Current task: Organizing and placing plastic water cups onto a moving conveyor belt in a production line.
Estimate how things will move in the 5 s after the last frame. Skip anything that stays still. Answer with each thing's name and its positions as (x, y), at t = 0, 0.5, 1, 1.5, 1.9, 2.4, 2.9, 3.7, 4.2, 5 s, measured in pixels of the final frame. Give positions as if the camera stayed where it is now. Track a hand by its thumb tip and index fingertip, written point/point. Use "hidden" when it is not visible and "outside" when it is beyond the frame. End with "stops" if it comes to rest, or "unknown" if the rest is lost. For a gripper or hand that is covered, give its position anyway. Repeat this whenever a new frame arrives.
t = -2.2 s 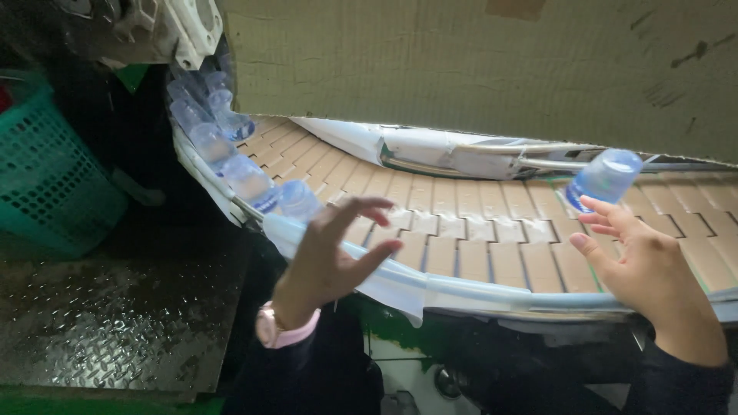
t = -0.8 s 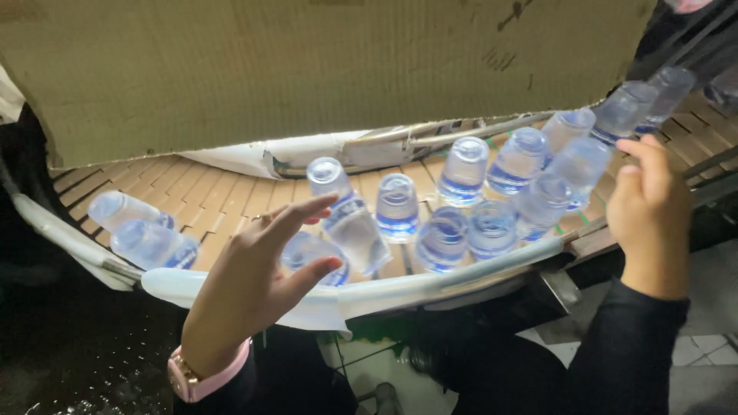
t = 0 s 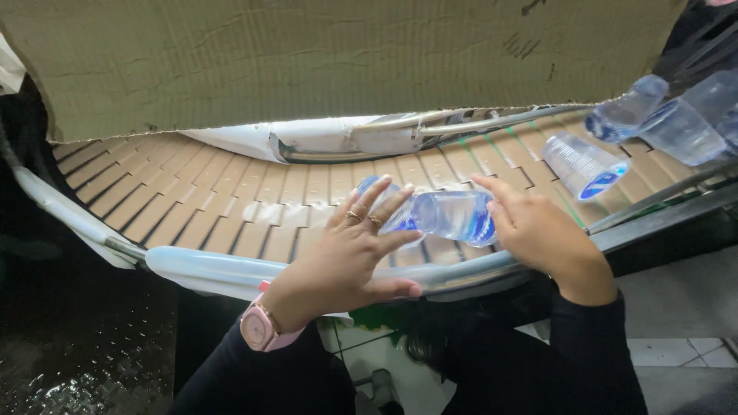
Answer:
clear plastic water cup: (455, 217) (416, 205) (523, 143) hidden hidden hidden hidden hidden hidden hidden
clear plastic water cup: (386, 205) (376, 198) (352, 149) (512, 152) (512, 152) hidden hidden hidden hidden hidden
clear plastic water cup: hidden hidden (35, 168) (178, 242) (390, 167) (564, 127) hidden hidden hidden hidden
clear plastic water cup: hidden hidden (65, 205) (65, 205) (408, 242) (524, 187) hidden hidden hidden hidden
clear plastic water cup: hidden hidden hidden hidden hidden hidden hidden (411, 239) (352, 239) (408, 174)
clear plastic water cup: hidden hidden hidden hidden hidden hidden hidden (471, 232) (417, 214) (514, 147)
left hand: (421, 295)/(424, 239) (370, 237)/(372, 170) (363, 196)/(403, 172) (169, 243)/(190, 206) (370, 189)/(400, 131) (393, 242)/(410, 178) (297, 265)/(294, 205) (352, 266)/(380, 223) (350, 254)/(367, 199) (254, 232)/(230, 190)
right hand: (493, 211)/(480, 176) (420, 222)/(433, 157) (433, 212)/(435, 165) (391, 245)/(382, 200) (432, 248)/(411, 218) (561, 194)/(544, 205) (513, 260)/(500, 237) (588, 153)/(585, 145) (424, 214)/(420, 184) (430, 220)/(438, 182)

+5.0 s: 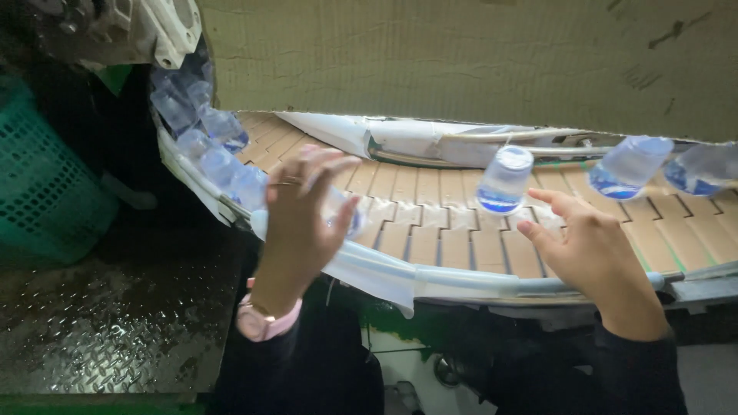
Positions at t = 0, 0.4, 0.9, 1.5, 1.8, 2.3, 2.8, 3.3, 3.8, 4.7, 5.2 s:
clear plastic water cup: (340, 213) (450, 181) (669, 158) hidden hidden hidden hidden hidden hidden hidden hidden
clear plastic water cup: hidden (523, 239) (619, 173) hidden hidden hidden hidden hidden hidden hidden hidden
clear plastic water cup: hidden hidden hidden hidden hidden hidden hidden (232, 176) (430, 199) outside hidden
left hand: (362, 204)/(353, 163) (422, 190)/(464, 147) (445, 226)/(445, 157) (406, 226)/(399, 164) (410, 236)/(408, 181) (417, 234)/(421, 192) (412, 232)/(410, 196) (392, 225)/(393, 201) (413, 209)/(407, 168) (422, 212)/(418, 159) (424, 237)/(425, 204)
right hand: (522, 225)/(533, 192) (508, 243)/(501, 197) (633, 227)/(614, 215) (685, 231)/(643, 232) (639, 241)/(649, 245) (624, 211)/(660, 160) (541, 236)/(529, 203) (524, 235)/(519, 207) (523, 240)/(521, 201) outside/(729, 196) (566, 223)/(581, 164)

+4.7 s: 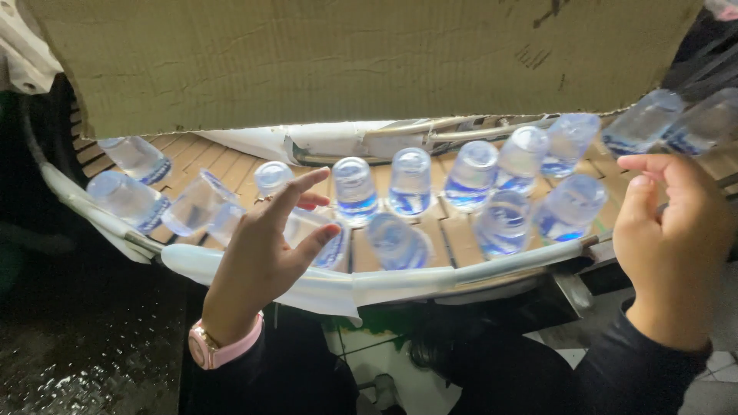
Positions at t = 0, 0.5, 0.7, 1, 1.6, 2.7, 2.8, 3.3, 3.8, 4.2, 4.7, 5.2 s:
clear plastic water cup: (314, 236) (314, 236) (493, 217) (486, 170) (528, 162) hidden hidden hidden hidden hidden hidden hidden
clear plastic water cup: (127, 201) (127, 201) (317, 238) (354, 227) (324, 179) hidden hidden hidden hidden hidden hidden hidden
clear plastic water cup: hidden hidden hidden hidden hidden (382, 237) (423, 231) (622, 144) hidden hidden hidden hidden
clear plastic water cup: hidden hidden hidden hidden hidden hidden hidden hidden (180, 203) (180, 203) (180, 203) (444, 228)
left hand: (335, 230)/(323, 173) (348, 251)/(347, 215) (358, 266)/(366, 220) (350, 251)/(352, 197) (336, 204)/(342, 159) (318, 241)/(294, 216) (375, 234)/(345, 234) (520, 205)/(525, 148) (473, 189)/(484, 151) (447, 222)/(452, 171) (432, 222)/(438, 168) (430, 224)/(431, 229)
right hand: (645, 192)/(616, 169) (484, 213)/(491, 153) (506, 211)/(527, 184) (483, 191)/(511, 149) (531, 169)/(553, 149) (413, 252)/(406, 186) (416, 253)/(398, 185) (601, 188)/(604, 155) (562, 201)/(559, 194) (658, 139)/(660, 144) (635, 138)/(636, 133) (606, 158)/(611, 134)

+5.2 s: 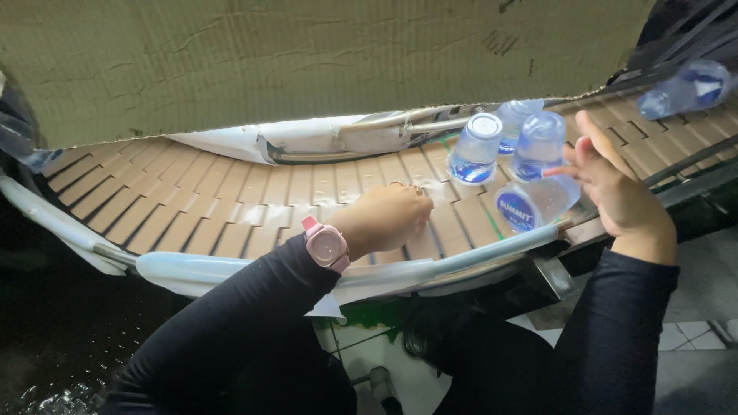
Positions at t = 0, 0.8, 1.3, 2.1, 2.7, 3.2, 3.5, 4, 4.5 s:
clear plastic water cup: (417, 225) (561, 150) hidden hidden hidden hidden hidden hidden hidden
clear plastic water cup: hidden hidden hidden (113, 216) (113, 216) (464, 181) (357, 171) (467, 137) hidden
clear plastic water cup: hidden hidden hidden (176, 243) (176, 243) (508, 170) (435, 144) (435, 144) hidden
clear plastic water cup: hidden hidden hidden hidden hidden hidden hidden (60, 231) (333, 206)
left hand: (408, 219)/(410, 225) (321, 218)/(316, 168) (379, 209)/(386, 163) (327, 262)/(312, 201) (393, 282)/(414, 255) (430, 195)/(464, 183) (367, 136)/(338, 133) (312, 254)/(302, 229) (345, 226)/(332, 165)
right hand: (573, 146)/(580, 121) (555, 138)/(633, 90) (438, 219)/(432, 179) (628, 167)/(627, 143) (501, 198)/(518, 154) (506, 204)/(505, 183) (474, 179)/(490, 135) (467, 180)/(467, 141) (466, 177)/(466, 143)

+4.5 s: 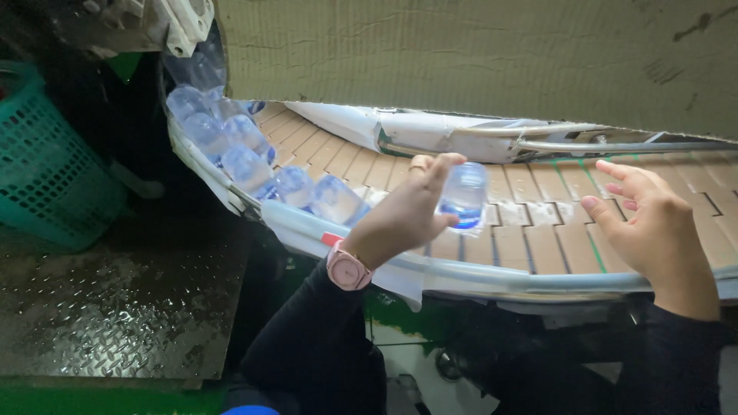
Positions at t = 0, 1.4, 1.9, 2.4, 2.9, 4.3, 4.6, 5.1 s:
clear plastic water cup: hidden (462, 222) (671, 193) (667, 231) (692, 161) hidden hidden hidden
left hand: (457, 219)/(460, 161) (446, 189)/(436, 176) (451, 200)/(441, 179) (462, 221)/(454, 210) (459, 223)/(451, 197) (508, 242)/(514, 168) (432, 238)/(423, 179) (442, 245)/(445, 195)
right hand: (590, 201)/(598, 167) outside (567, 222)/(609, 185) (598, 245)/(645, 224) (611, 174)/(599, 179) outside/(734, 209) outside (696, 254)/(733, 203)

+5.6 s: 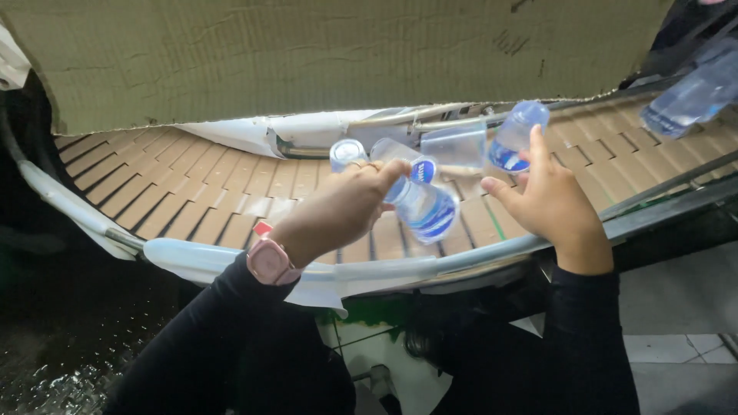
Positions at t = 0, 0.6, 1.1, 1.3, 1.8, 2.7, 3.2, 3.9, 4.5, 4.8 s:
clear plastic water cup: (422, 209) (304, 171) (396, 159) (396, 159) (396, 159) hidden hidden hidden hidden hidden
clear plastic water cup: (455, 148) (486, 174) (511, 137) (511, 137) hidden hidden hidden hidden hidden hidden
clear plastic water cup: hidden hidden hidden (158, 233) (403, 160) hidden hidden hidden hidden hidden
clear plastic water cup: hidden hidden hidden hidden hidden (111, 216) (327, 230) (298, 144) (458, 145) (458, 145)
left hand: (389, 205)/(403, 172) (279, 167)/(303, 140) (252, 208)/(243, 150) (153, 200)/(142, 146) (397, 190)/(418, 128) (291, 237)/(275, 181) (336, 254)/(346, 211) (336, 203)/(357, 179) (340, 261)/(332, 233) (238, 226)/(184, 201)
right hand: (489, 184)/(529, 129) (465, 201)/(469, 178) (435, 204)/(434, 182) (432, 201)/(433, 173) (491, 166)/(481, 143) (479, 226)/(473, 239) (500, 207)/(531, 196) (412, 216)/(408, 179) (411, 223)/(410, 189) (408, 223)/(406, 190)

